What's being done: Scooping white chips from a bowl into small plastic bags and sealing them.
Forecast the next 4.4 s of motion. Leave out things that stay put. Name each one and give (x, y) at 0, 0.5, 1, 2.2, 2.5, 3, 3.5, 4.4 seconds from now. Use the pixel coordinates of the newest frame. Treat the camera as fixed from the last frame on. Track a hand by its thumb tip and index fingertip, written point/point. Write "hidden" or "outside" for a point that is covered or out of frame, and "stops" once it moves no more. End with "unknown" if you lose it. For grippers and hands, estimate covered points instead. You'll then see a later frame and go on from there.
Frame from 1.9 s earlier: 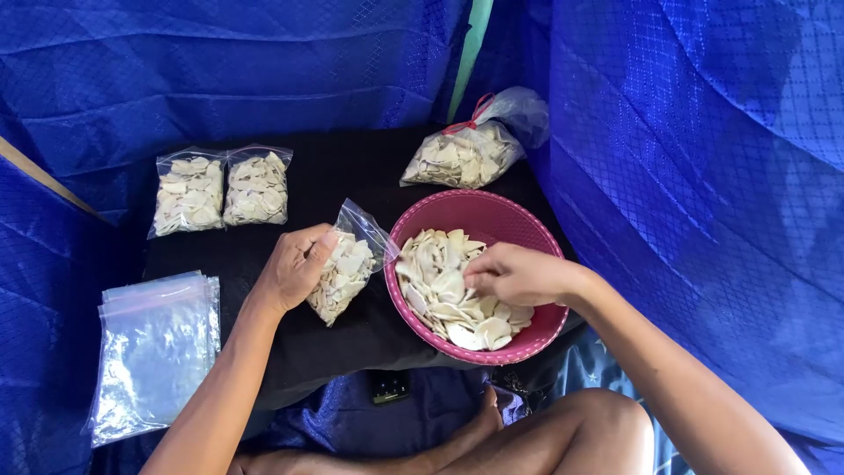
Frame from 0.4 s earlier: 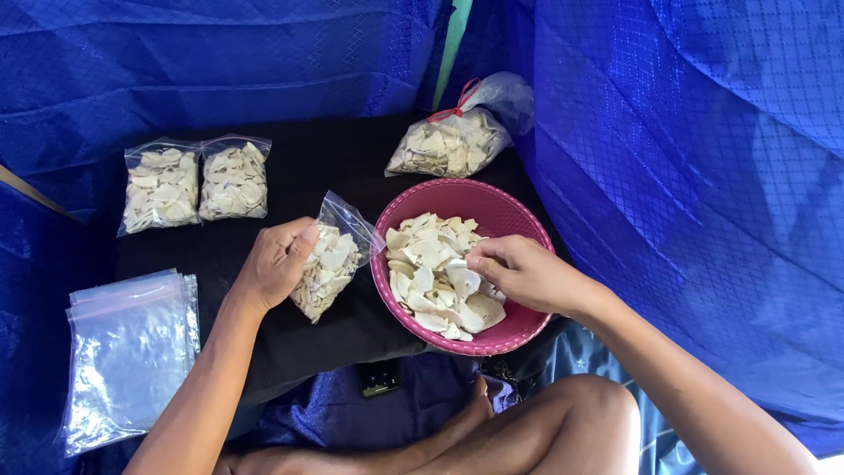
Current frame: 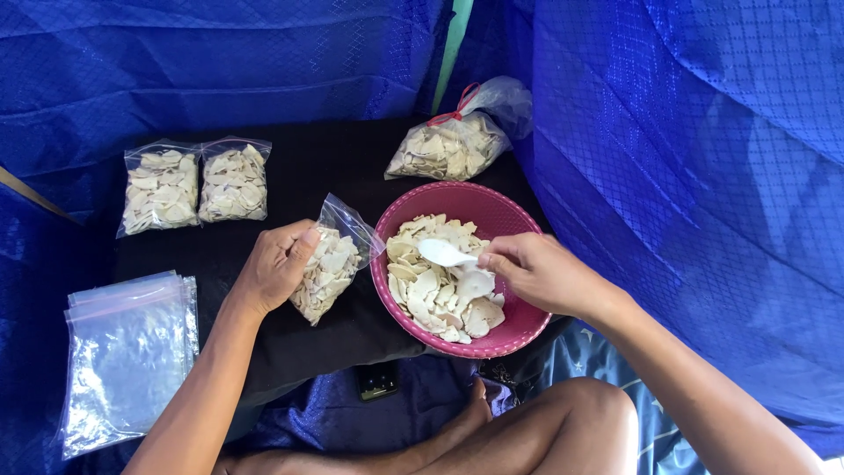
small clear zip bag of white chips: (328, 265) (330, 263) (328, 265) (332, 272) (327, 269) (325, 263) (287, 277) (275, 332)
white plastic spoon: (462, 257) (455, 259) (448, 261) (379, 217) (395, 234) (463, 258) (471, 256) (471, 256)
left hand: (309, 233)/(319, 256) (316, 233)/(322, 255) (311, 232)/(316, 259) (316, 231)/(324, 266) (320, 232)/(327, 260) (324, 239)/(323, 259) (300, 283)/(268, 240) (228, 302)/(234, 295)
right hand: (487, 260)/(487, 280) (459, 228)/(460, 234) (469, 250)/(457, 262) (395, 205)/(404, 216) (417, 220)/(424, 233) (494, 257)/(491, 262) (356, 321)/(357, 287) (282, 326)/(272, 317)

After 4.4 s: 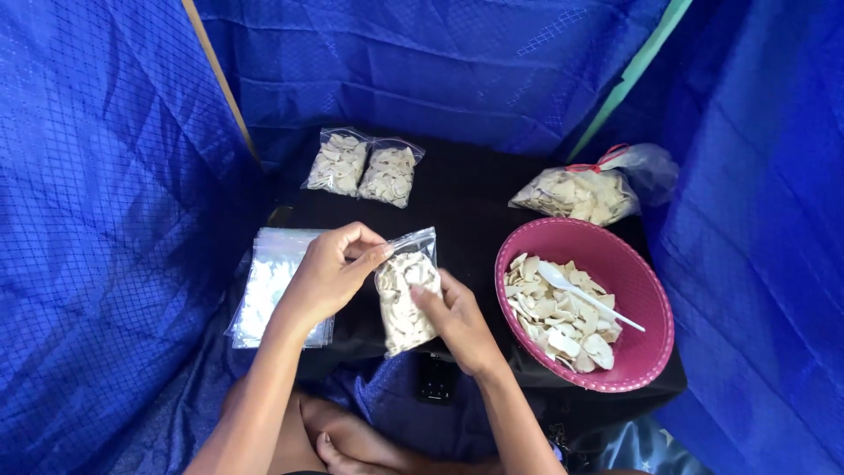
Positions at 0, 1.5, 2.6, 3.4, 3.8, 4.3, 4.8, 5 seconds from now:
small clear zip bag of white chips: (407, 292) (377, 283) (390, 283) (396, 276) (396, 273) (415, 281) (472, 292) (474, 292)
white plastic spoon: (585, 296) (585, 296) (585, 296) (585, 296) (585, 296) (585, 296) (579, 281) (598, 267)
left hand: (383, 255)/(386, 252) (352, 257)/(322, 248) (392, 268)/(397, 261) (389, 272)/(391, 257) (393, 269)/(393, 251) (423, 263)/(423, 247) (465, 270)/(471, 255) (468, 271)/(475, 258)
right hand: (416, 288)/(405, 280) (418, 269)/(414, 253) (429, 247)/(415, 243) (441, 257)/(441, 229) (431, 259)/(425, 238) (446, 247)/(443, 237) (603, 299)/(599, 300) (628, 273)/(621, 281)

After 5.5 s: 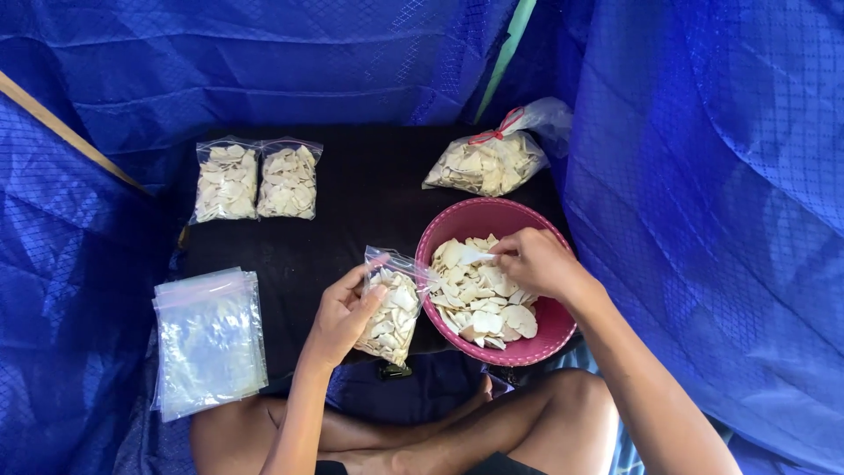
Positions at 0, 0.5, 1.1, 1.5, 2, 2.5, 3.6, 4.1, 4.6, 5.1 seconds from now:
small clear zip bag of white chips: (393, 309) (385, 313) (390, 311) (385, 308) (385, 307) (384, 310) (392, 302) (391, 303) (382, 295) (345, 293)
white plastic spoon: (485, 256) (470, 245) (415, 257) (479, 236) (469, 253) (460, 237) (480, 243) (442, 244) (484, 245) (485, 265)
left hand: (389, 292)/(393, 260) (383, 292)/(385, 265) (382, 294)/(379, 263) (377, 290)/(379, 268) (374, 292)/(378, 268) (376, 291)/(378, 267) (381, 288)/(385, 272) (384, 289)/(385, 271) (371, 283)/(373, 262) (336, 286)/(341, 265)
right hand: (501, 263)/(493, 265) (497, 257)/(483, 252) (442, 260)/(431, 261) (509, 239)/(509, 244) (494, 258)/(482, 255) (489, 247)/(476, 239) (499, 250)/(489, 243) (471, 245)/(462, 240) (504, 254)/(511, 248) (370, 277)/(356, 271)

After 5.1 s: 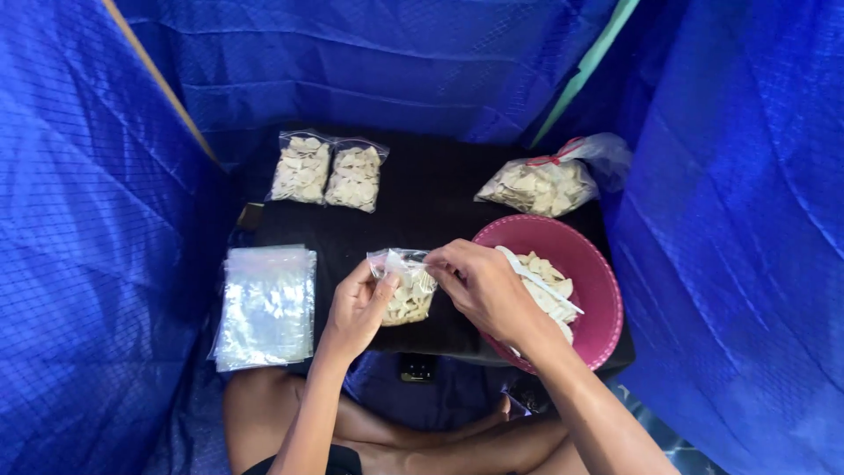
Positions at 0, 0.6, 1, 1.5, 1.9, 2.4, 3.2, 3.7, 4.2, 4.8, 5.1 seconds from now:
small clear zip bag of white chips: (406, 288) (391, 283) (395, 275) (383, 314) (373, 311) (377, 326) (378, 303) (375, 302) (370, 303) (376, 287) (389, 297)
left hand: (396, 280)/(402, 263) (373, 268)/(381, 265) (400, 282)/(408, 265) (387, 327)/(367, 265) (376, 337)/(374, 300) (389, 314)/(392, 294) (384, 298)/(371, 266) (384, 299)/(366, 269) (386, 300)/(362, 265) (394, 296)/(376, 264) (375, 283)/(361, 239)
right hand: (436, 275)/(423, 267) (427, 278)/(434, 226) (369, 303)/(383, 258) (404, 285)/(413, 235) (401, 277)/(398, 260) (391, 275)/(377, 273) (424, 275)/(405, 261) (423, 272)/(408, 260) (425, 273)/(418, 257) (381, 314)/(395, 264) (382, 319)/(389, 290)

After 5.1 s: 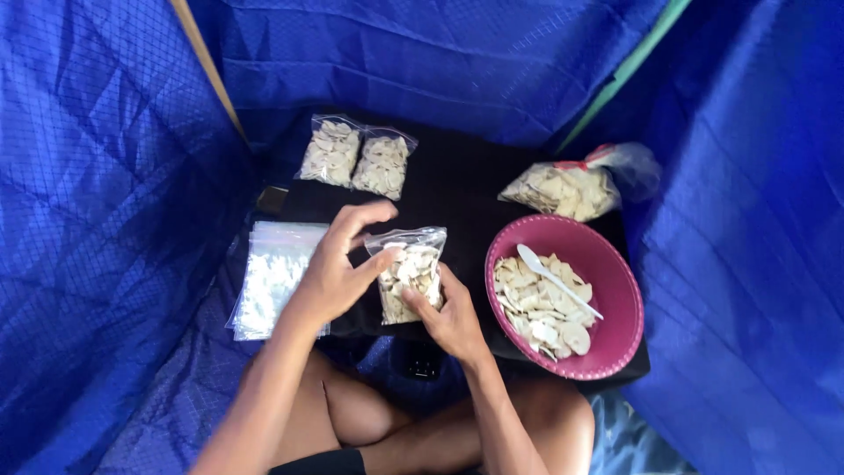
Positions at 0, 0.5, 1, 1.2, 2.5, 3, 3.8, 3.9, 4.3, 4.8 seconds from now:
small clear zip bag of white chips: (409, 276) (409, 279) (412, 278) (410, 279) (451, 288) (452, 288) (452, 286) (453, 285) (453, 287) (458, 291)
white plastic spoon: (555, 280) (555, 280) (555, 280) (555, 280) (619, 287) (551, 295) (595, 270) (577, 270) (550, 274) (542, 249)
left hand: (402, 254)/(392, 214) (381, 245)/(373, 254) (387, 250)/(371, 261) (373, 249)/(361, 256) (462, 279)/(460, 253) (457, 275)/(459, 250) (462, 276)/(461, 252) (463, 276)/(462, 253) (464, 278)/(462, 255) (468, 294)/(465, 258)
right hand: (401, 295)/(409, 270) (401, 298)/(407, 271) (406, 295)/(411, 268) (408, 294)/(411, 269) (646, 289)/(644, 293) (556, 302)/(550, 313) (625, 278)/(617, 292) (606, 278)/(599, 290) (578, 278)/(563, 287) (576, 260)/(557, 262)

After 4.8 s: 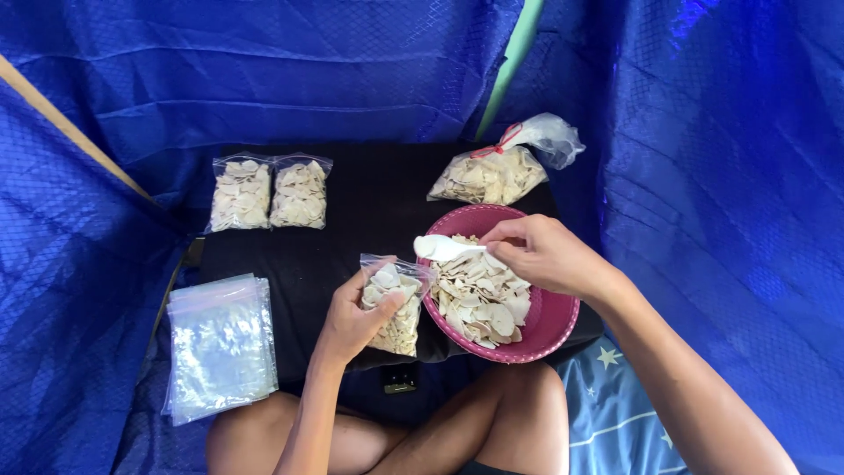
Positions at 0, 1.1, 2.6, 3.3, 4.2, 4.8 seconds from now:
small clear zip bag of white chips: (394, 306) (391, 306) (390, 304) (386, 298) (333, 312) (332, 319)
white plastic spoon: (462, 248) (472, 236) (439, 253) (505, 251) (496, 278) (496, 278)
left hand: (404, 307)/(396, 269) (391, 295)/(391, 270) (401, 297)/(396, 275) (393, 289)/(391, 280) (304, 296)/(286, 251) (317, 306)/(305, 303)
right hand: (499, 251)/(483, 255) (504, 242)/(497, 241) (469, 255)/(459, 253) (536, 259)/(529, 257) (319, 342)/(327, 316) (323, 349)/(323, 315)

